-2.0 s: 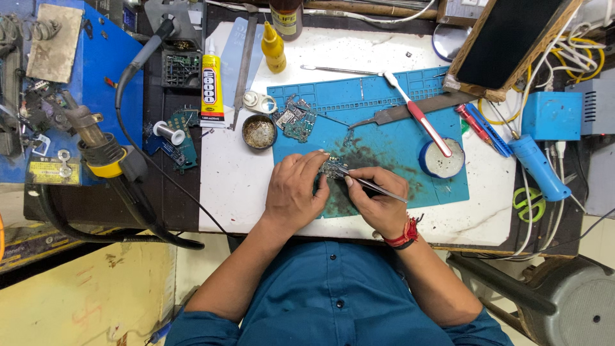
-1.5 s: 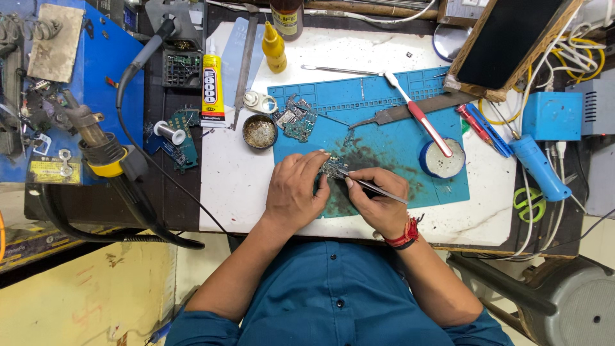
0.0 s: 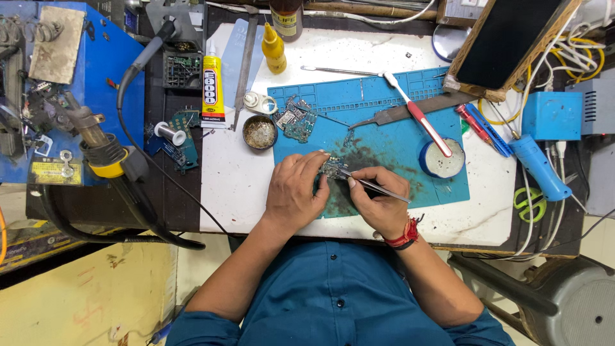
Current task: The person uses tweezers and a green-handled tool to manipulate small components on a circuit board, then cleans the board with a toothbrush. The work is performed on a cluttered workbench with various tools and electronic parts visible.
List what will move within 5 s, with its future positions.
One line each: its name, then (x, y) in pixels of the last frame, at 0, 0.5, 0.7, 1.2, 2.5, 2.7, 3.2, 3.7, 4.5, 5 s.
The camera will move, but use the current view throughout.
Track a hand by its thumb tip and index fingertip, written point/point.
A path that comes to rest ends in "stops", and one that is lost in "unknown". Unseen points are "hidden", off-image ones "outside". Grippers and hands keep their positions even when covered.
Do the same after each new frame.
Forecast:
metal tweezers: (377, 188) (377, 188) (377, 188) (386, 179) (382, 180) (377, 179) stops
left hand: (323, 178)/(324, 154) (323, 179)/(324, 155) (322, 179)/(325, 155) (348, 186)/(330, 152) (335, 188)/(325, 149) stops
right hand: (352, 180)/(355, 175) (353, 180)/(357, 175) (353, 179)/(357, 174) (366, 170)/(371, 165) (358, 174)/(362, 168) (353, 174)/(357, 166) stops

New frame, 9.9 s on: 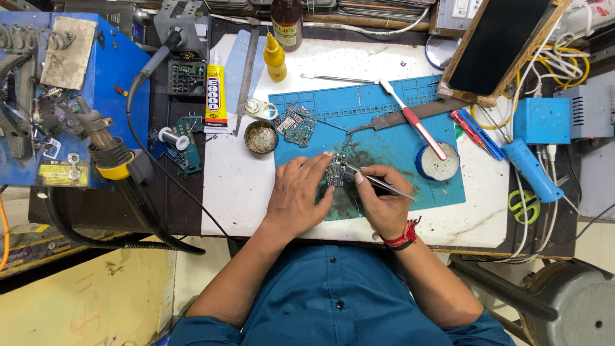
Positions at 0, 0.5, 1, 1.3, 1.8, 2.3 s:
metal tweezers: (381, 183) (387, 179) (397, 170) (394, 171) (382, 180) (381, 182)
left hand: (331, 189)/(328, 153) (342, 188)/(332, 146) (341, 181)/(342, 148) (338, 181)/(334, 152) (335, 179)/(328, 150) (335, 179)/(328, 151)
right hand: (359, 175)/(363, 170) (371, 171)/(376, 166) (387, 165)/(391, 160) (379, 165)/(381, 154) (361, 169)/(364, 163) (359, 170)/(362, 164)

